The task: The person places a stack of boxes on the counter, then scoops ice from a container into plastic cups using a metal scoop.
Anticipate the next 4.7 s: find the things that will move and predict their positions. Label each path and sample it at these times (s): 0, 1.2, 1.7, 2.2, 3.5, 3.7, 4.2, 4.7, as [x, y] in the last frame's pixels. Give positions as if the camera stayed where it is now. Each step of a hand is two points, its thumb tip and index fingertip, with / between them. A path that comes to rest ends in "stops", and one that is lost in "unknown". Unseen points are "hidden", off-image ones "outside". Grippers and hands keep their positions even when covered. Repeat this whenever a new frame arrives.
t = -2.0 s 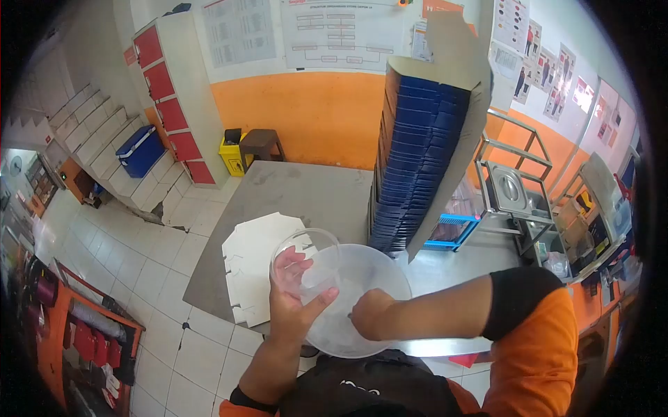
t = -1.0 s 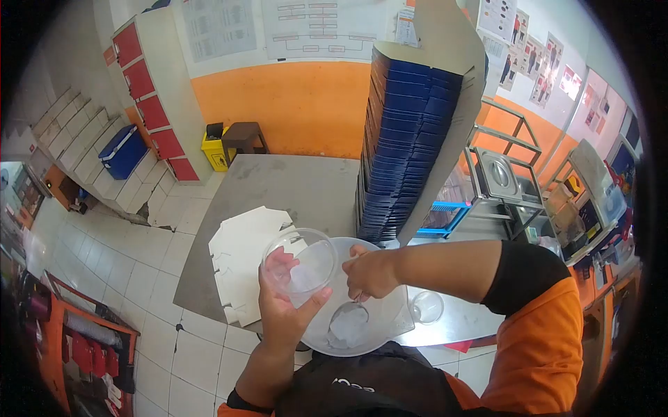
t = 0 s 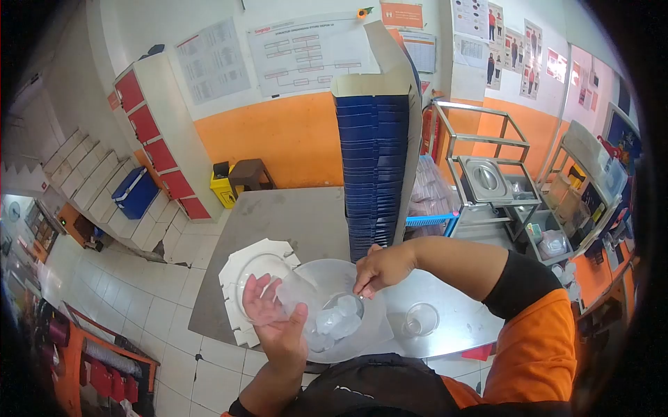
metal ice scoop: [341, 313] [310, 236] [321, 311] [497, 254] [460, 288] [455, 295] [457, 303] [490, 296]
clear plastic cup: [277, 295] [291, 304] [388, 315] [500, 291] [537, 283] stops
clear plastic cup: hidden hidden hidden hidden [449, 325] [444, 334] [444, 342] [434, 338]
stack of clear plastic cups: [420, 320] [420, 320] [422, 320] [425, 321] [446, 329] [440, 335] [438, 343] [456, 333]
left hand: [302, 309]/[252, 276] [319, 323]/[275, 281] [422, 331]/[394, 280] [440, 340]/[422, 292] [450, 344]/[445, 306] [443, 352]/[444, 314] [437, 360]/[451, 322] [427, 357]/[437, 321]
right hand: [365, 297]/[358, 300] [381, 241]/[377, 223] [403, 335]/[388, 282] [504, 299]/[513, 279] [455, 339]/[447, 316] [452, 346]/[442, 323] [453, 357]/[450, 337] [474, 343]/[476, 326]

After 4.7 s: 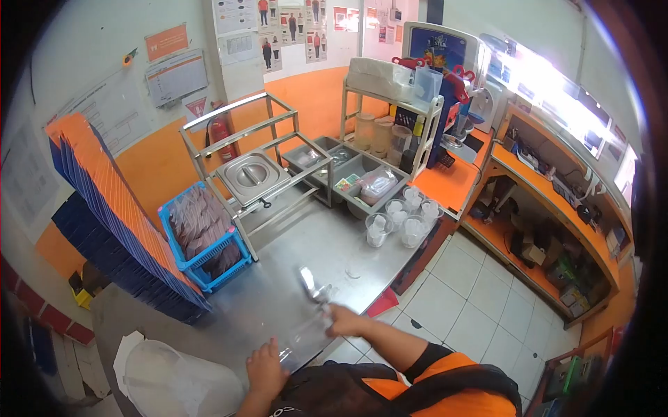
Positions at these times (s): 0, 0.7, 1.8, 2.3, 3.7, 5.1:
metal ice scoop: [312, 286] [281, 288] hidden [197, 393] [167, 363] [159, 337]
clear plastic cup: [282, 354] outside [119, 396] [119, 393] [90, 368] [126, 375]
stack of clear plastic cups: [312, 330] [303, 319] [313, 314] stops
left hand: [291, 373]/[271, 340] outside/[196, 378] [127, 410]/[106, 379] [125, 408]/[108, 376] [91, 383]/[76, 358] [145, 389]/[108, 364]
right hand: [327, 336]/[320, 319] [300, 333]/[297, 299] [181, 383]/[182, 381] [184, 375]/[185, 382] [170, 338]/[168, 344] [173, 313]/[173, 318]

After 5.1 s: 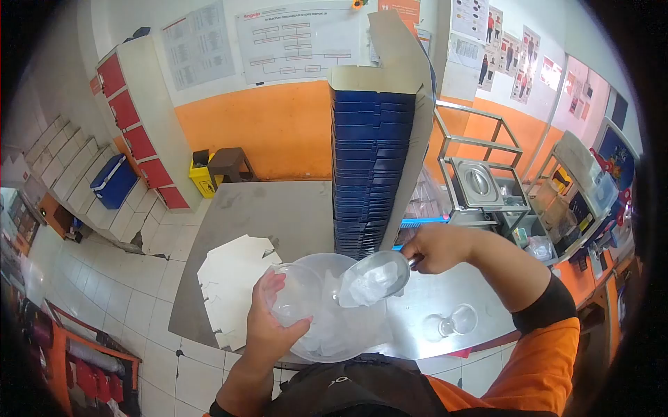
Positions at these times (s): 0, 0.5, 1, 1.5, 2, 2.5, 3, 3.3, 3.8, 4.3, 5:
metal ice scoop: [375, 278] [376, 252] [394, 285] [451, 275] [322, 316] [338, 330] [337, 323] [329, 317] [359, 283] [329, 319] [339, 325]
clear plastic cup: [293, 295] [311, 303] [280, 308] [265, 305] [262, 308] [273, 303] [274, 299] [259, 300] [305, 317] [269, 303] [277, 301]
left hand: [310, 320]/[272, 272] [325, 327]/[298, 276] [303, 334]/[260, 280] [283, 329]/[244, 282] [284, 329]/[242, 287] [307, 328]/[251, 284] [299, 320]/[256, 279] [295, 326]/[236, 281] [330, 338]/[286, 293] [302, 325]/[251, 285] [307, 321]/[258, 280]
right hand: [419, 267]/[406, 269] [441, 257]/[429, 245] [394, 293]/[401, 277] [403, 289]/[414, 266] [349, 320]/[352, 317] [346, 322]/[346, 321] [353, 311]/[355, 309] [355, 303]/[354, 304] [412, 253]/[418, 247] [346, 313]/[351, 307] [353, 304]/[354, 304]

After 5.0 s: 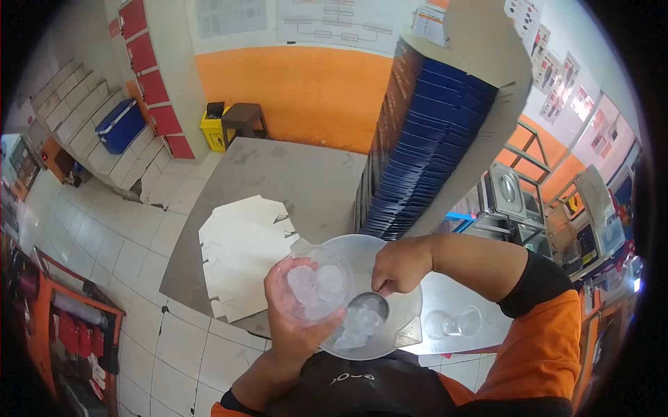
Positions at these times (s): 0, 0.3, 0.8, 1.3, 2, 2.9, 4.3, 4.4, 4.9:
metal ice scoop: [364, 315] [382, 305] [429, 282] [429, 278] [457, 234] [444, 251] [340, 311] [343, 310] [365, 322]
clear plastic cup: [312, 286] [314, 283] [375, 309] [370, 313] [376, 315] [375, 312] [236, 344] [237, 339] [244, 342]
left hand: [344, 312]/[290, 257] [338, 314]/[281, 248] [385, 327]/[356, 274] [386, 328]/[347, 282] [384, 326]/[351, 286] [385, 328]/[342, 283] [204, 332]/[212, 307] [219, 332]/[219, 306] [259, 356]/[220, 297]
right hand: [384, 294]/[383, 293] [413, 287]/[406, 287] [479, 260]/[468, 255] [476, 261]/[465, 254] [496, 289]/[484, 286] [480, 316]/[469, 300] [363, 317]/[361, 313] [366, 314]/[368, 312] [395, 301]/[392, 298]

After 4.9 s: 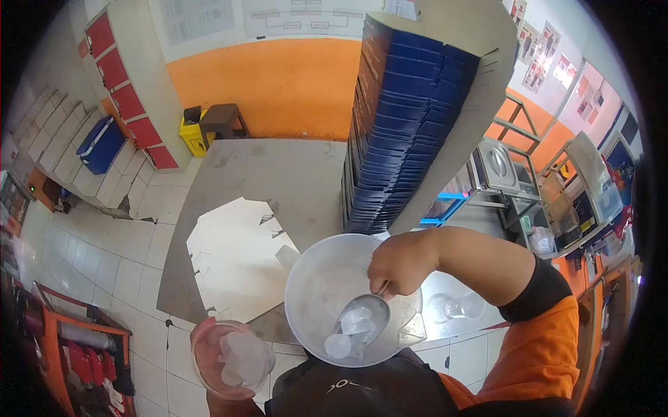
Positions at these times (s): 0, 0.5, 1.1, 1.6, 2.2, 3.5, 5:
metal ice scoop: [361, 322] [407, 288] [512, 299] [535, 300] [544, 286] [491, 307] [488, 257]
clear plastic cup: [235, 360] [303, 364] [408, 339] [527, 341] [534, 303] [541, 302] hidden
clear plastic cup: hidden hidden hidden hidden hidden [471, 334] outside
stack of clear plastic cups: [464, 305] [464, 305] [464, 305] [464, 306] [464, 306] [469, 331] [460, 310]
left hand: [253, 372]/[207, 314] [338, 381]/[267, 311] [416, 350]/[383, 298] [500, 353]/[510, 299] [468, 329]/[466, 303] [474, 357]/[475, 320] outside/[200, 386]
right hand: [390, 297]/[387, 294] [455, 271]/[440, 266] [545, 327]/[551, 289] [518, 362]/[534, 308] [525, 301]/[534, 303] [477, 341]/[470, 325] [511, 284]/[508, 273]

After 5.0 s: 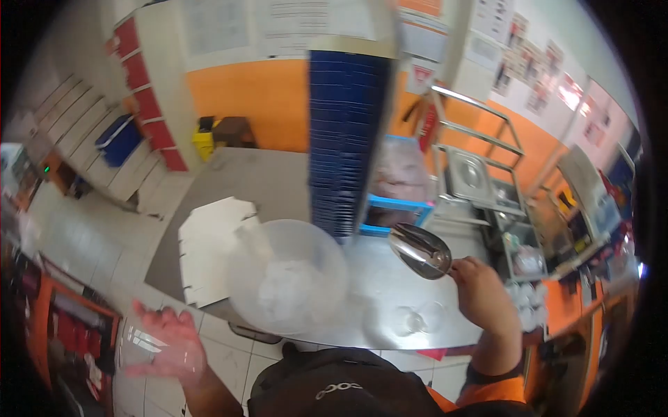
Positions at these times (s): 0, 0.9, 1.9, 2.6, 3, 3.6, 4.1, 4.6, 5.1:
metal ice scoop: [422, 251] hidden [303, 270] [282, 276] [289, 285] [299, 299] [301, 300] [302, 289] [302, 276]
clear plastic cup: [157, 349] [195, 263] [195, 265] [230, 233] [232, 234] [236, 236] [227, 237] [216, 265] [236, 249]
left hand: [133, 376]/[139, 295] [153, 279]/[216, 228] [221, 300]/[174, 237] [247, 258]/[216, 214] [248, 258]/[219, 214] [253, 260]/[223, 217] [238, 263]/[217, 215] [224, 295]/[209, 239] [237, 270]/[212, 229]
right hand: [450, 282]/[447, 271] [298, 291]/[300, 291] [326, 248]/[336, 250] [302, 283]/[309, 279] [279, 287]/[271, 279] [315, 280]/[315, 280] [314, 274]/[319, 275] [315, 268]/[317, 269] [321, 256]/[325, 259]

